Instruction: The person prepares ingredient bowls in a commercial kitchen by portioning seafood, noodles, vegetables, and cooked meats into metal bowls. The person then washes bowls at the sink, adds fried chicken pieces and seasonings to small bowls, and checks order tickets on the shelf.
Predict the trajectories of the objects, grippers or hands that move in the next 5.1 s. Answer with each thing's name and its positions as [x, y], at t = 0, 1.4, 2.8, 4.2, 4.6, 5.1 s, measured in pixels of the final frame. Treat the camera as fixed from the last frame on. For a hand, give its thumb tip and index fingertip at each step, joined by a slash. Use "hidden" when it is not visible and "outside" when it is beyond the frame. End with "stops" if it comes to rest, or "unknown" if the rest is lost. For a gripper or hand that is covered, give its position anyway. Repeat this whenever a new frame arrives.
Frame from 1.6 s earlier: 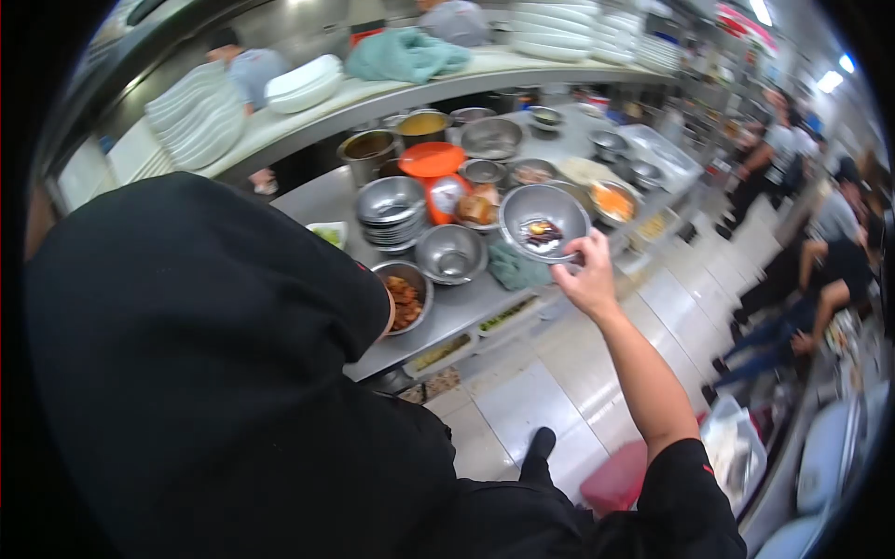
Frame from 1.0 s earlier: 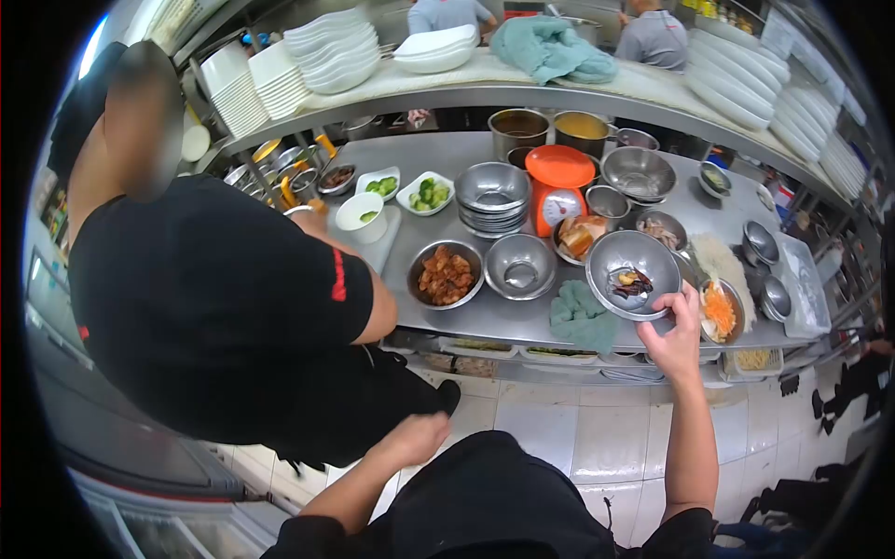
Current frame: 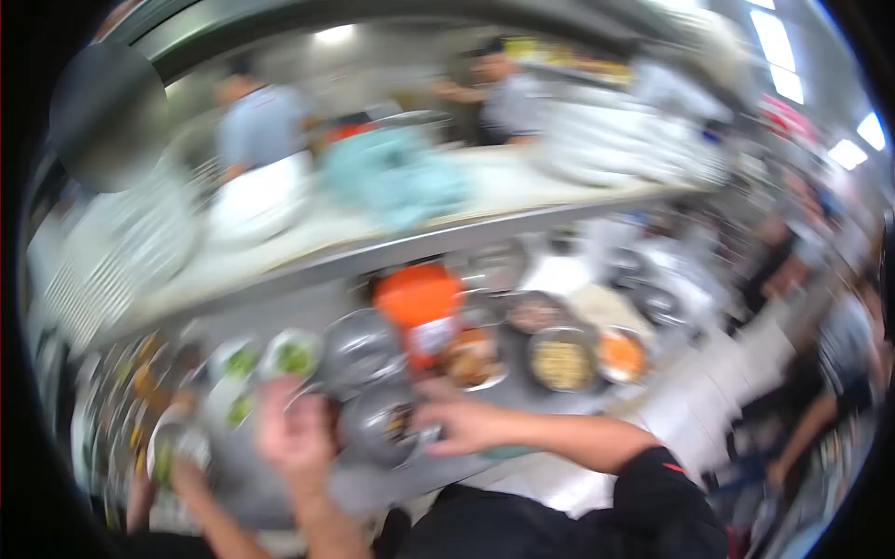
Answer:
small metal bowl with dried chilies: [385, 423] [465, 363] [327, 491] hidden hidden [312, 483]
metal bowl of fried chicken: [351, 447] [351, 447] [316, 419] [479, 360] [445, 410] [354, 453]
small white dish: hidden [426, 494] [338, 513] hidden hidden [311, 502]
left hand: [304, 399]/[283, 375] [415, 503]/[392, 509] [333, 527]/[325, 518] [420, 375]/[415, 376] [323, 463]/[326, 464] [316, 511]/[321, 504]
right hand: [434, 452]/[421, 428] [514, 389]/[506, 365] [356, 426]/[350, 415] [505, 420]/[519, 395] [505, 445]/[489, 414] [408, 472]/[394, 446]

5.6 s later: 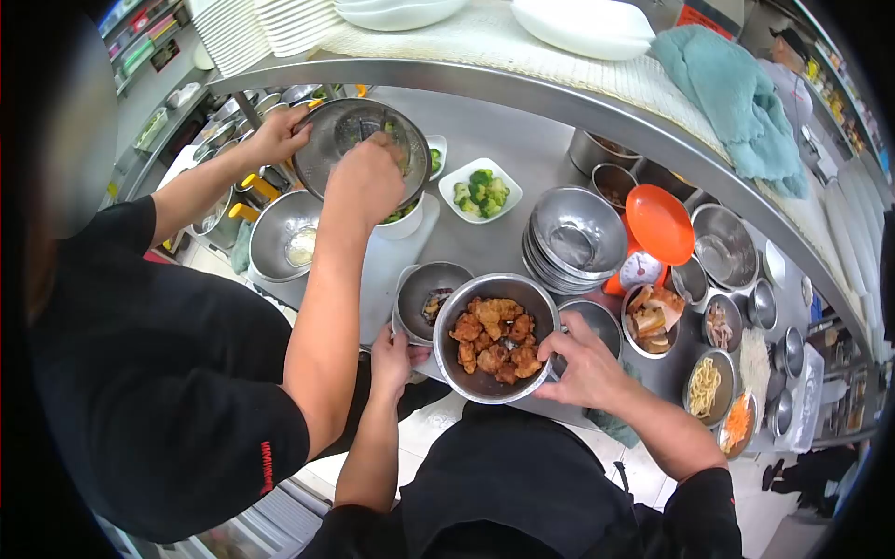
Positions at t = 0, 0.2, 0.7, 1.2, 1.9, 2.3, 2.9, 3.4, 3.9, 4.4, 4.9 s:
small metal bowl with dried chilies: [432, 299] [442, 285] [460, 252] stops
metal bowl of fried chicken: [496, 338] [498, 348] [451, 350] [484, 333] stops
empty metal bowl: [763, 303] [763, 303] [763, 303] [763, 303] [763, 303] [781, 309] [581, 457] [600, 461] [593, 341] stops
small green cloth: [615, 416] [615, 416] [615, 416] [615, 416] [615, 416] [615, 416] [606, 384] [588, 444] [613, 390] [607, 399] [658, 376]
small white dish: [417, 320] [427, 298] [454, 269] [454, 269] [454, 269] [454, 269] [454, 269] [454, 269] [454, 269] hidden hidden
left hand: [402, 329]/[410, 324] [407, 309]/[415, 307] [418, 362]/[418, 359] [423, 382]/[426, 379] [761, 311]/[751, 307] [772, 311]/[761, 307] [566, 488]/[560, 459] [576, 487]/[588, 449] [596, 380]/[566, 358] [586, 467]/[571, 455] [579, 468]/[568, 453]
right hand: [537, 392]/[545, 355] [533, 400]/[545, 364] [493, 393]/[489, 361] [705, 359]/[711, 356] [757, 402]/[758, 401] [768, 400]/[774, 389] [607, 433]/[611, 401] [592, 483]/[591, 471] [615, 441]/[620, 416] [621, 445]/[622, 420] [668, 434]/[675, 398]

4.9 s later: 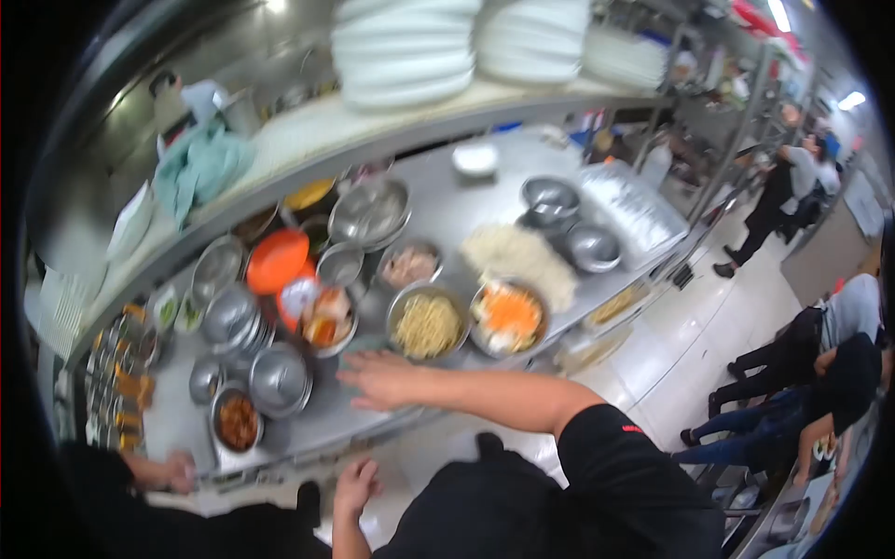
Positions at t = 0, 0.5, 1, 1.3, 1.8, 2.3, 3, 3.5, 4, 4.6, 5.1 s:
small green cloth: [364, 355] [374, 373] stops
left hand: [372, 466]/[369, 460] [376, 444]/[376, 447] [379, 418]/[386, 430] [373, 418]/[382, 433] [371, 413]/[388, 429] [378, 415]/[390, 429] [378, 418]/[394, 430] [381, 418]/[393, 429] [378, 420]/[389, 427] [367, 451]/[376, 459] [291, 462]/[298, 462]
right hand: [365, 395]/[348, 365] [588, 72]/[586, 72] outside outside outside outside outside outside outside [575, 40]/[579, 5] [349, 408]/[330, 385]

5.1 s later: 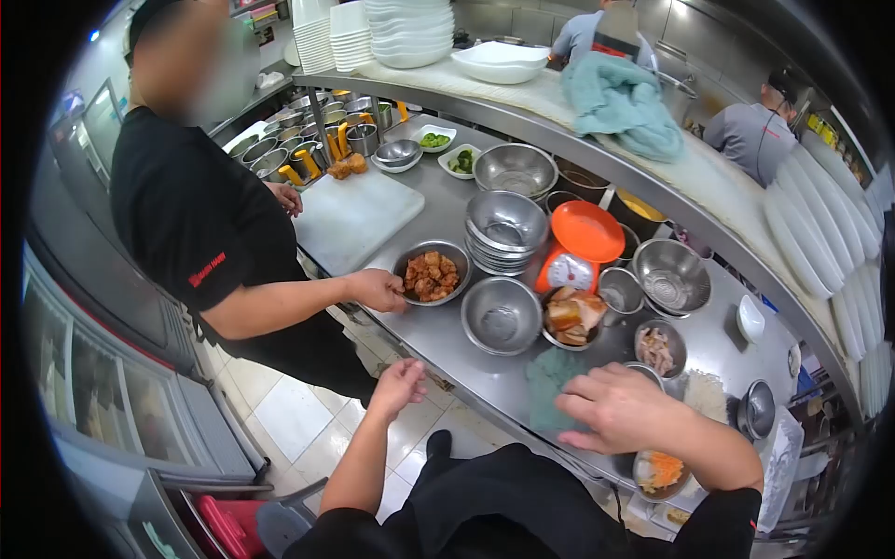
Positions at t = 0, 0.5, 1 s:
left hand: [420, 366]/[421, 367] [416, 373]/[422, 354] [568, 405]/[568, 393]
right hand: [570, 437]/[580, 408] [534, 449]/[555, 440] [672, 500]/[680, 504]

